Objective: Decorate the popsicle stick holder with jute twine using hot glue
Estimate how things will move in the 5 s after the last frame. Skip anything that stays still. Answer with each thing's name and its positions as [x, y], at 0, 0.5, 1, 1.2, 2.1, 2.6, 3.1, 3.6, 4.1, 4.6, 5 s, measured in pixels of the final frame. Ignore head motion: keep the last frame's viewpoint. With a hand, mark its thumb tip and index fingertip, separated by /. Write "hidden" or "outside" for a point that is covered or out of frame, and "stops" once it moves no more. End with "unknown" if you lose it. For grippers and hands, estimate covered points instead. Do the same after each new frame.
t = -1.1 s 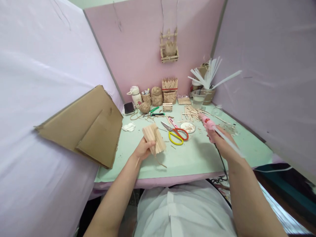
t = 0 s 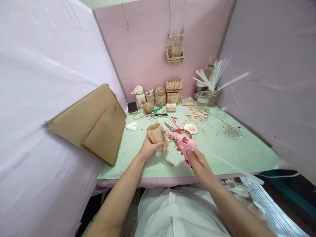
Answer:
pink hot glue gun: [184, 144] [184, 144] [184, 144] [184, 144] [182, 143] [181, 146] [179, 146] [178, 146] [177, 148] [202, 137] [217, 130]
piece of jute twine: [163, 153] [163, 153] [163, 153] [163, 153] [163, 153] [163, 153] [163, 153] [163, 153] [163, 153] [163, 154] [162, 146]
right hand: [186, 148]/[176, 150] [186, 149]/[177, 151] [186, 149]/[177, 151] [186, 149]/[177, 151] [185, 150]/[176, 151] [183, 151]/[175, 151] [182, 152]/[177, 158] [182, 153]/[174, 154] [181, 155]/[174, 155] unknown

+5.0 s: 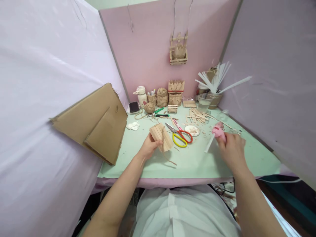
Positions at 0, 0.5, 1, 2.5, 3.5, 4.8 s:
popsicle stick holder: [161, 137] [164, 140] [168, 135] [172, 135] [168, 138] [167, 145]
pink hot glue gun: [219, 133] [222, 143] stops
piece of jute twine: [163, 146] [163, 143] [163, 141] [158, 133] [161, 134] [168, 138]
left hand: [163, 142]/[161, 129] [163, 147]/[166, 132] [159, 135]/[159, 132] [163, 130]/[161, 132] [160, 132]/[164, 130] [164, 135]/[168, 134]
right hand: [217, 136]/[218, 135] [190, 146]/[192, 133] [165, 146]/[174, 132] [168, 144]/[176, 133] [167, 148]/[168, 137] [174, 140]/[175, 133]

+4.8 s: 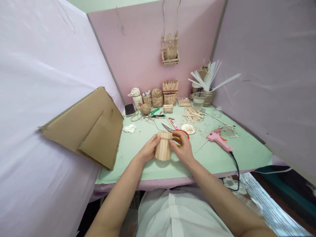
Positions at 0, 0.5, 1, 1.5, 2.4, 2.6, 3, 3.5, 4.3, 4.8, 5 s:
popsicle stick holder: [163, 146] [164, 146] [163, 145] [162, 140] [161, 140] [162, 139] [163, 139] [163, 140] [162, 148] [155, 139] [154, 137]
piece of jute twine: [164, 138] [164, 139] [163, 136] [160, 134] [157, 137] [157, 136] [156, 136] [156, 137] [158, 143] [157, 140] [156, 139]
left hand: [160, 136]/[164, 135] [161, 137]/[164, 134] [157, 135]/[163, 133] [155, 133]/[160, 129] [156, 135]/[153, 127] [156, 134]/[155, 127] [154, 135]/[156, 128] [154, 135]/[155, 129] [157, 148]/[167, 138] [155, 142]/[162, 135] [154, 139]/[159, 133]
right hand: [170, 141]/[172, 133] [171, 140]/[172, 134] [169, 143]/[172, 131] [161, 151]/[167, 133] [161, 150]/[167, 134] [163, 149]/[168, 134] [164, 149]/[169, 133] [165, 149]/[168, 134] [170, 150]/[160, 144] [170, 142]/[167, 143] [180, 138]/[179, 137]

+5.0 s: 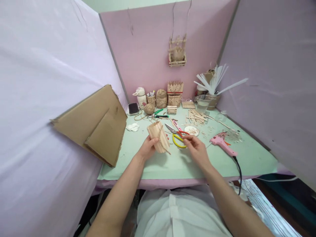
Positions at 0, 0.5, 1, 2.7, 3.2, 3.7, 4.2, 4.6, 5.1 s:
popsicle stick holder: [159, 137] [158, 135] [160, 136] [163, 144] [162, 144] [160, 145] [161, 146] [161, 141] [160, 140]
pink hot glue gun: [221, 143] [220, 141] [220, 137] hidden [188, 138] [188, 140] [186, 140] [191, 144] [185, 151]
piece of jute twine: [160, 139] [163, 137] [165, 138] [170, 142] [169, 141] [168, 141] [168, 142] [169, 138] [168, 137]
left hand: [159, 138]/[163, 133] [164, 141]/[163, 132] [166, 143]/[164, 133] [160, 140]/[170, 138] [157, 140]/[171, 138] [155, 141]/[168, 138] [156, 142]/[170, 142] [160, 143]/[166, 134] [160, 142]/[163, 135]
right hand: [185, 139]/[183, 139] [218, 144]/[226, 141] [218, 139]/[220, 140] unknown

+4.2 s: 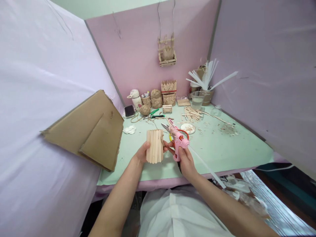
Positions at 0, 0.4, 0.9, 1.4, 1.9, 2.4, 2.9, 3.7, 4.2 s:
pink hot glue gun: [179, 139] [183, 142] [179, 150] [179, 150] [179, 150] [179, 150] [179, 150] [178, 152] [177, 153]
left hand: [150, 143]/[164, 141] [154, 144]/[160, 134] stops
right hand: [179, 147]/[171, 144] [184, 150]/[174, 145] [178, 159]/[170, 155] [179, 158]/[170, 156] [179, 159]/[170, 157] [180, 158]/[170, 159] [180, 159]/[170, 159] [179, 161]/[171, 160] [179, 161]/[171, 155]

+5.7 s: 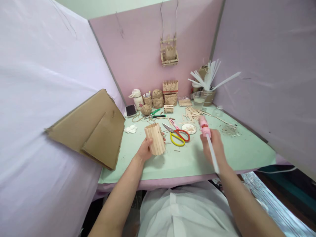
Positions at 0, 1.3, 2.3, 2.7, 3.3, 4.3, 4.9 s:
pink hot glue gun: [204, 128] [223, 140] stops
piece of jute twine: [164, 138] [168, 139] [165, 139] [163, 140] [162, 141] [158, 137] [159, 133]
left hand: [152, 139]/[159, 131] [162, 148]/[163, 133] [162, 143]/[160, 132] [163, 143]/[159, 130] [165, 142]/[158, 129] [162, 139]/[159, 128] [156, 139]/[163, 132]
right hand: [203, 135]/[201, 134] [169, 142]/[169, 138] [167, 139]/[166, 140] [164, 140]/[165, 143] [162, 141]/[164, 145] [163, 145]/[164, 148] [170, 136]/[166, 132]

